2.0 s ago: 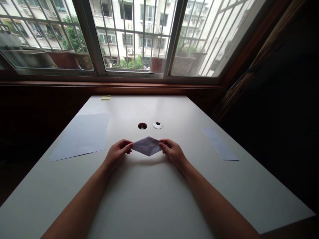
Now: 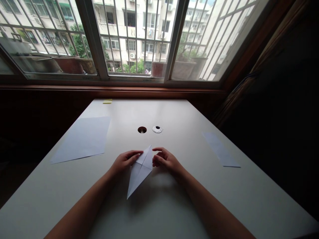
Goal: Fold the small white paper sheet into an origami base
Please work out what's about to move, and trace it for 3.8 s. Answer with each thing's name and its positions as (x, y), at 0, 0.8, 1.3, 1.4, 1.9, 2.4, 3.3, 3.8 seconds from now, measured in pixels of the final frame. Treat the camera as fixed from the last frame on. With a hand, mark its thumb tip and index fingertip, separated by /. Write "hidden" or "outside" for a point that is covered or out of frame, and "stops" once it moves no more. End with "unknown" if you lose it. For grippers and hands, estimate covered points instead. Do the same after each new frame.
folded white origami paper: (141, 168) (141, 175) (144, 170) (144, 170) (142, 176) (142, 175) (143, 177) (141, 178)
left hand: (139, 156)/(142, 153) (142, 162)/(145, 157) (142, 162)/(143, 158) (141, 166)/(142, 159) (139, 170)/(141, 163) (139, 169)/(140, 163) (142, 170)/(143, 166) (142, 168)/(142, 168)
right hand: (155, 157)/(153, 151) (152, 159)/(151, 156) (156, 158)/(155, 157) (157, 160)/(156, 158) (159, 169)/(158, 163) (159, 168)/(158, 164) stops

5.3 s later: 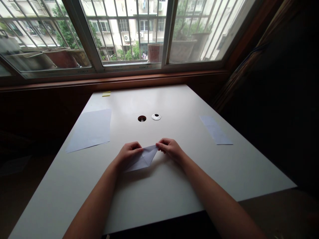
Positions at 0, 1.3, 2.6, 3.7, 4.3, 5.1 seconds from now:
folded white origami paper: (144, 158) (146, 144) (148, 139) (152, 140) (150, 139) (151, 143)
left hand: (143, 150)/(141, 152) (143, 140)/(144, 136) (141, 147)/(143, 148) (142, 150)/(147, 149) (142, 148)/(145, 146) (144, 153)/(145, 153)
right hand: (157, 144)/(158, 147) (150, 149)/(147, 148) (152, 146)/(148, 145) (156, 140)/(156, 141) (155, 143)/(154, 144) (153, 144)/(154, 145)

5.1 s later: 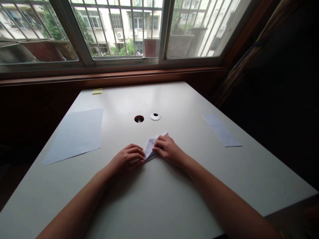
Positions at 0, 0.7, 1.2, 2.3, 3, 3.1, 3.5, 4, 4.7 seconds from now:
left hand: (143, 162)/(145, 162) (148, 163)/(145, 164) (146, 162)/(147, 160) (144, 167)/(154, 166) (145, 170)/(157, 168) (144, 169)/(157, 168) (143, 167)/(156, 167) (144, 168)/(156, 165) (145, 165)/(157, 160)
right hand: (154, 149)/(155, 150) (153, 154)/(154, 154) (152, 153)/(155, 151) (153, 152)/(156, 151) (161, 148)/(162, 149) (161, 147)/(162, 149) (158, 146)/(160, 147) (156, 145)/(160, 146) (154, 146)/(156, 144)

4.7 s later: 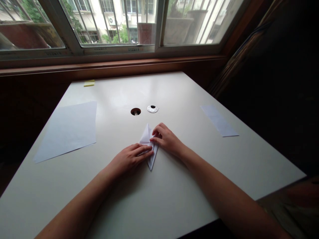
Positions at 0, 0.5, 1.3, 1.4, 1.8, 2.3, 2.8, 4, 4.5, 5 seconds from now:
folded white origami paper: (149, 144) (144, 140) (143, 139) (143, 139) (143, 140) (137, 143) (135, 150) stops
left hand: (143, 158)/(155, 153) (141, 153)/(149, 144) (141, 153)/(149, 144) (141, 154)/(149, 143) (141, 154)/(149, 144) (143, 153)/(146, 142) (145, 156)/(149, 147) (145, 157)/(152, 147) stops
right hand: (152, 139)/(154, 136) (149, 148)/(150, 146) (150, 157)/(152, 154) (150, 156)/(152, 154) (153, 155)/(153, 153) (156, 149)/(154, 148) (155, 146)/(155, 148) (157, 149)/(154, 150) (160, 148)/(157, 149) (155, 146)/(155, 146)

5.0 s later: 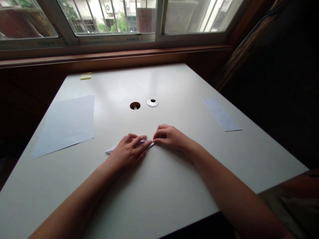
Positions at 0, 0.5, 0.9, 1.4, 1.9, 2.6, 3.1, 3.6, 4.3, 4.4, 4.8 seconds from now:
folded white origami paper: (134, 146) (134, 146) (134, 146) (134, 146) (135, 146) (133, 134) (133, 135) (132, 138) (129, 141) stops
left hand: (145, 152)/(153, 142) (144, 152)/(153, 142) (144, 152)/(153, 143) (144, 152)/(150, 144) (145, 152)/(149, 143) (136, 142)/(143, 137) (134, 138)/(139, 134) (133, 137)/(134, 136) (128, 135)/(127, 130) (129, 135)/(127, 130) (128, 135)/(127, 132)
right hand: (155, 141)/(154, 141) (156, 141)/(155, 141) (155, 140)/(155, 140) (156, 140)/(156, 141) (153, 143)/(151, 142) (152, 145)/(147, 143) (150, 149)/(143, 148) (148, 154)/(140, 154) (146, 161)/(133, 158) stops

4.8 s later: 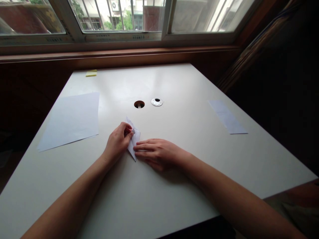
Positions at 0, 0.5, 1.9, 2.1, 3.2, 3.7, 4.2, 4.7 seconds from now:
right hand: (150, 160)/(136, 156) (148, 161)/(135, 157) (146, 162)/(134, 158) (146, 162)/(134, 158) (146, 163)/(134, 157) (144, 162)/(135, 157) stops

